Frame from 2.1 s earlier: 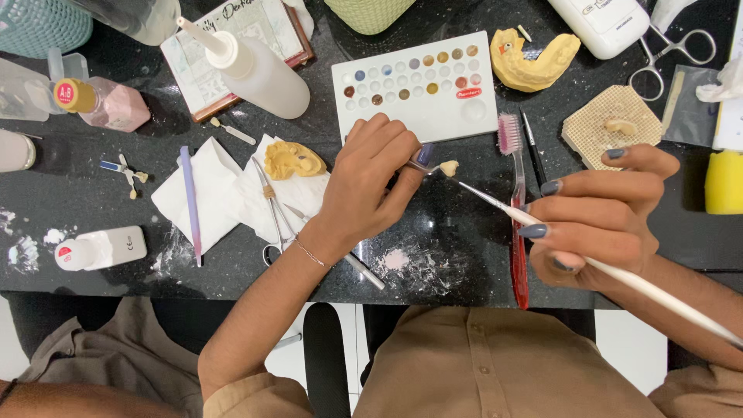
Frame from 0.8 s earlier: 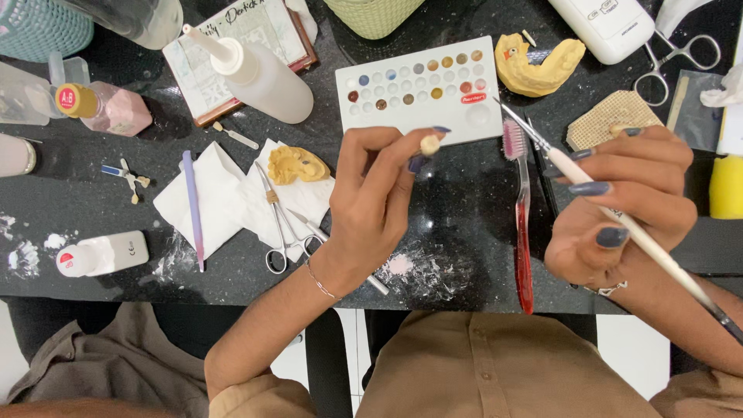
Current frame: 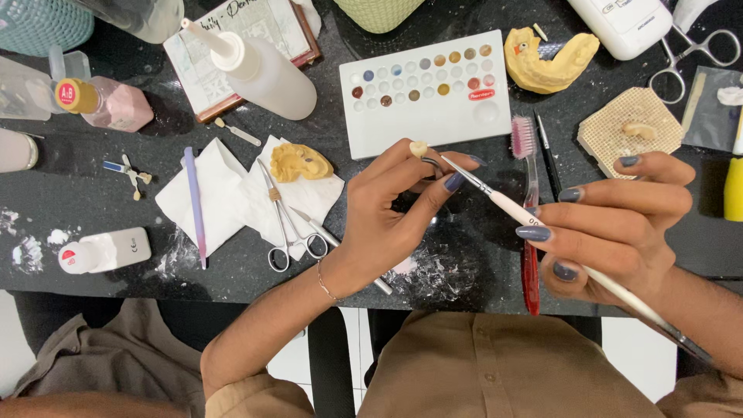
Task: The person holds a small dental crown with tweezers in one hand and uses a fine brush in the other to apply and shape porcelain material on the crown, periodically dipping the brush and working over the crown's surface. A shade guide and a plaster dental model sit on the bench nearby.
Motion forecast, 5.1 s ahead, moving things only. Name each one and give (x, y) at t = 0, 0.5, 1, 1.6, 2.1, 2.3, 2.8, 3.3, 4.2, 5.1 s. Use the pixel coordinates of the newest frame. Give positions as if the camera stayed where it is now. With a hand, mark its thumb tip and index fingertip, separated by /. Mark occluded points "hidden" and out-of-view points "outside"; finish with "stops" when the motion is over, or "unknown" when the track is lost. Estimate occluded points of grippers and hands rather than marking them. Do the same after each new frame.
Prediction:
small dental crown: (418, 149) (419, 149) (422, 151) (425, 151) (427, 151) (432, 148) stops
left hand: (450, 179)/(447, 186) (450, 178)/(447, 184) (449, 181)/(445, 188) (452, 182)/(452, 182) (454, 178)/(452, 183) (455, 182)/(462, 168) (453, 186)/(457, 167) (451, 183)/(454, 166) (454, 183)/(461, 152) (451, 181)/(458, 151)
right hand: (547, 253)/(545, 243) (546, 248)/(537, 241) (547, 254)/(541, 249) (544, 249)/(544, 244) (551, 262)/(547, 251) (559, 263)/(553, 248) (568, 261)/(563, 256) (570, 260)/(564, 254) (559, 249)/(558, 246) (550, 257)/(551, 246)

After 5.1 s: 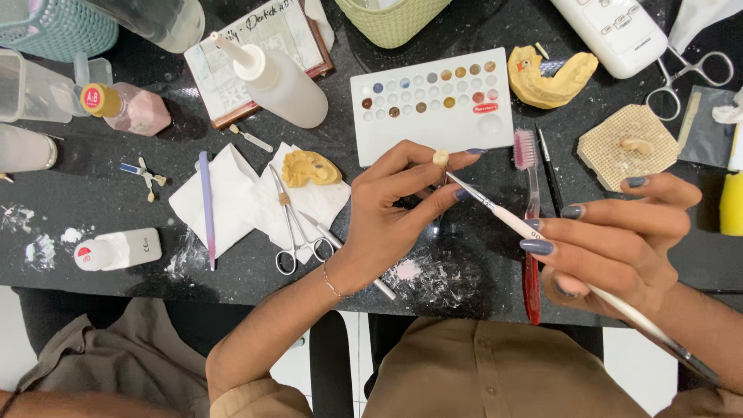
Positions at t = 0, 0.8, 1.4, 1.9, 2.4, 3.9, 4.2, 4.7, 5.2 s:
fine white-handled brush: (584, 281) (570, 275) (576, 277) (567, 287) (577, 246) (572, 145) (595, 154) (569, 271) (583, 298)
metal tweezers: (441, 186) (441, 183) (441, 184) (439, 180) (435, 175) (434, 175) (435, 175) (445, 181) (459, 204)
small dental crown: (440, 158) (440, 155) (438, 153) (426, 145) (412, 141) (405, 140) (404, 140) (410, 165) (427, 183)
left hand: (455, 190)/(462, 161) (454, 187)/(463, 171) (456, 187)/(466, 152) (453, 181)/(447, 181) (448, 171)/(438, 175) (441, 170)/(440, 168) (442, 168)/(432, 179) (445, 185)/(460, 170) (456, 213)/(478, 196)
right hand: (551, 266)/(552, 255) (540, 257)/(540, 255) (542, 260)/(536, 249) (528, 284)/(550, 288) (555, 252)/(565, 238) (520, 138)/(524, 142) (528, 143)/(532, 147) (510, 244)/(535, 250) (539, 289)/(545, 272)

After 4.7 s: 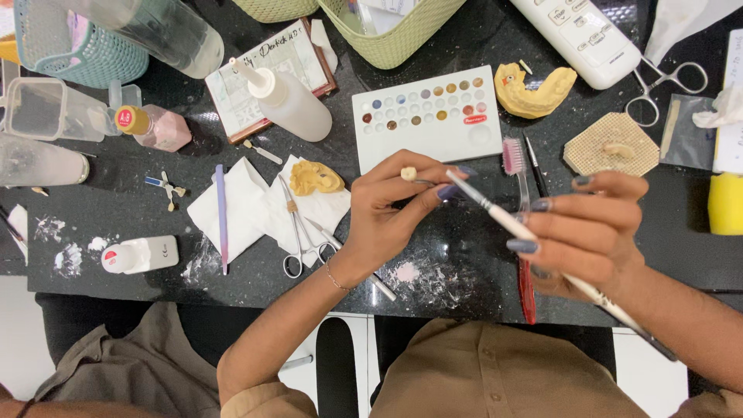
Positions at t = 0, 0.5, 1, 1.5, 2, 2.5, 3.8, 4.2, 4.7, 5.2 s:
fine white-handled brush: (562, 271) (576, 296) (562, 280) (556, 285) (551, 287) (553, 290) (549, 287) (560, 296) (559, 294) (558, 289)
metal tweezers: (441, 188) (455, 209) (456, 206) (453, 206) (453, 205) (454, 208) (457, 210) stops
small dental crown: (409, 173) (424, 190) (423, 181) (424, 182) (422, 181) (423, 185) (427, 187) (428, 191) (431, 190) (431, 186)
left hand: (442, 191)/(455, 177) (453, 218)/(473, 201) (460, 214)/(466, 211) (459, 214)/(470, 209) (458, 214)/(473, 205) (458, 215)/(474, 205) (458, 217)/(472, 209) (457, 222)/(470, 218) (456, 220)/(474, 209) (460, 221)/(476, 208)
right hand: (505, 246)/(528, 251) (534, 289)/(538, 272) (505, 260)/(527, 252) (501, 258)/(522, 253) (495, 258)/(513, 253) (497, 267)/(517, 256) (502, 256)/(512, 251) (501, 266)/(512, 255) (509, 264)/(515, 258) (508, 261)/(519, 254)

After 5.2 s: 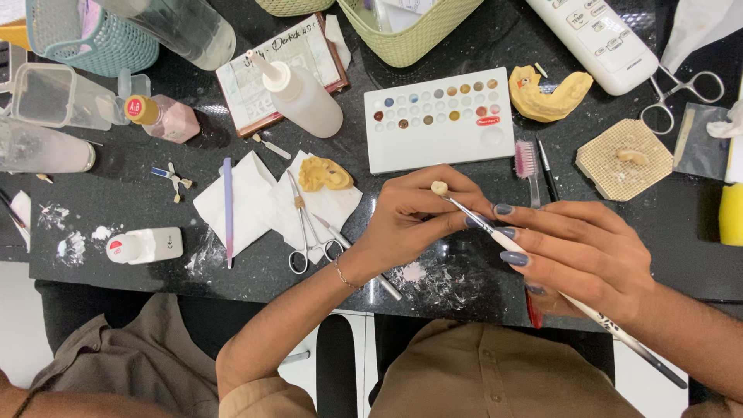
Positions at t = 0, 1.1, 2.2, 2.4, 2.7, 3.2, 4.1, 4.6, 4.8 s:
fine white-handled brush: (565, 295) (573, 299) (565, 301) (572, 306) (570, 306) (570, 306) (564, 306) (572, 312) (574, 311)
right hand: (515, 266)/(526, 259) (520, 262)/(522, 255) (515, 274)/(524, 263) (514, 276)/(523, 263) (521, 283)/(528, 268) (518, 280)/(525, 265) (514, 285)/(521, 266) (513, 288)/(521, 269) (516, 281)/(522, 263)

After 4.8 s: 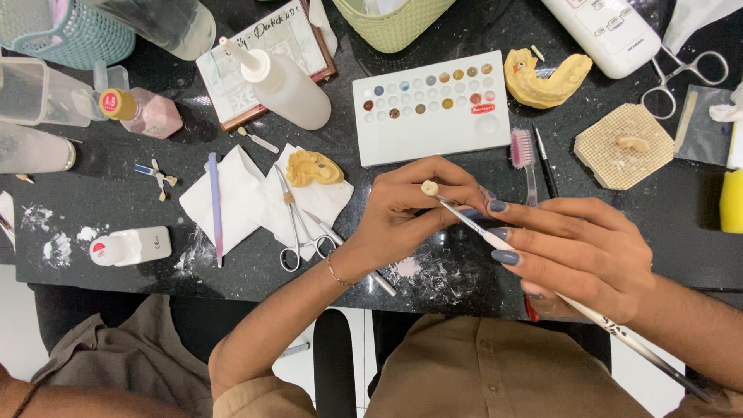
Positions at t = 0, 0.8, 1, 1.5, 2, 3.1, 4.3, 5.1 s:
fine white-handled brush: (572, 303) (555, 297) (544, 292) (568, 273) (573, 281) (572, 260) (577, 280) (581, 277)
metal tweezers: (461, 210) (441, 207) (445, 210) (462, 201) (463, 203) (462, 204) (459, 223) (465, 215)
small dental crown: (430, 188) (415, 185) (416, 188) (439, 166) (442, 165) (437, 147) (439, 163) (441, 159)
left hand: (460, 215)/(482, 201) (447, 212)/(466, 204) (451, 216)/(469, 206) (465, 206)/(479, 196) (467, 206)/(481, 201) (453, 189)/(477, 191) (452, 205)/(471, 213) (460, 206)/(482, 197)
right hand: (513, 274)/(519, 256) (503, 274)/(501, 254) (503, 267)/(511, 256) (519, 232)/(531, 230) (516, 247)/(534, 237) (515, 228)/(532, 217) (520, 246)/(523, 227) (511, 240)/(519, 225)

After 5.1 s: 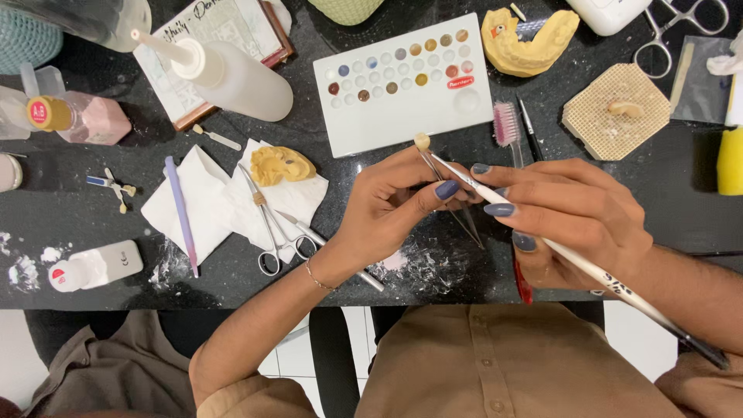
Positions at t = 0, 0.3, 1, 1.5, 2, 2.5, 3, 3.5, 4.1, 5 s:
fine white-handled brush: (576, 259) (579, 261) (575, 258) (578, 263) (577, 259) (574, 256) (575, 258) (574, 259) (584, 254) (590, 251)
small dental crown: (421, 140) (422, 140) (424, 143) (423, 144) (424, 143) (426, 143) (427, 144) (428, 144) (433, 139) (438, 140)
right hand: (501, 223)/(508, 209) (509, 225)/(514, 209) (508, 228)/(511, 208) (502, 232)/(506, 210) (513, 234)/(519, 209) (516, 236)/(525, 213) (513, 241)/(524, 215) (514, 238)/(529, 219) (521, 235)/(526, 208) (535, 235)/(535, 200)

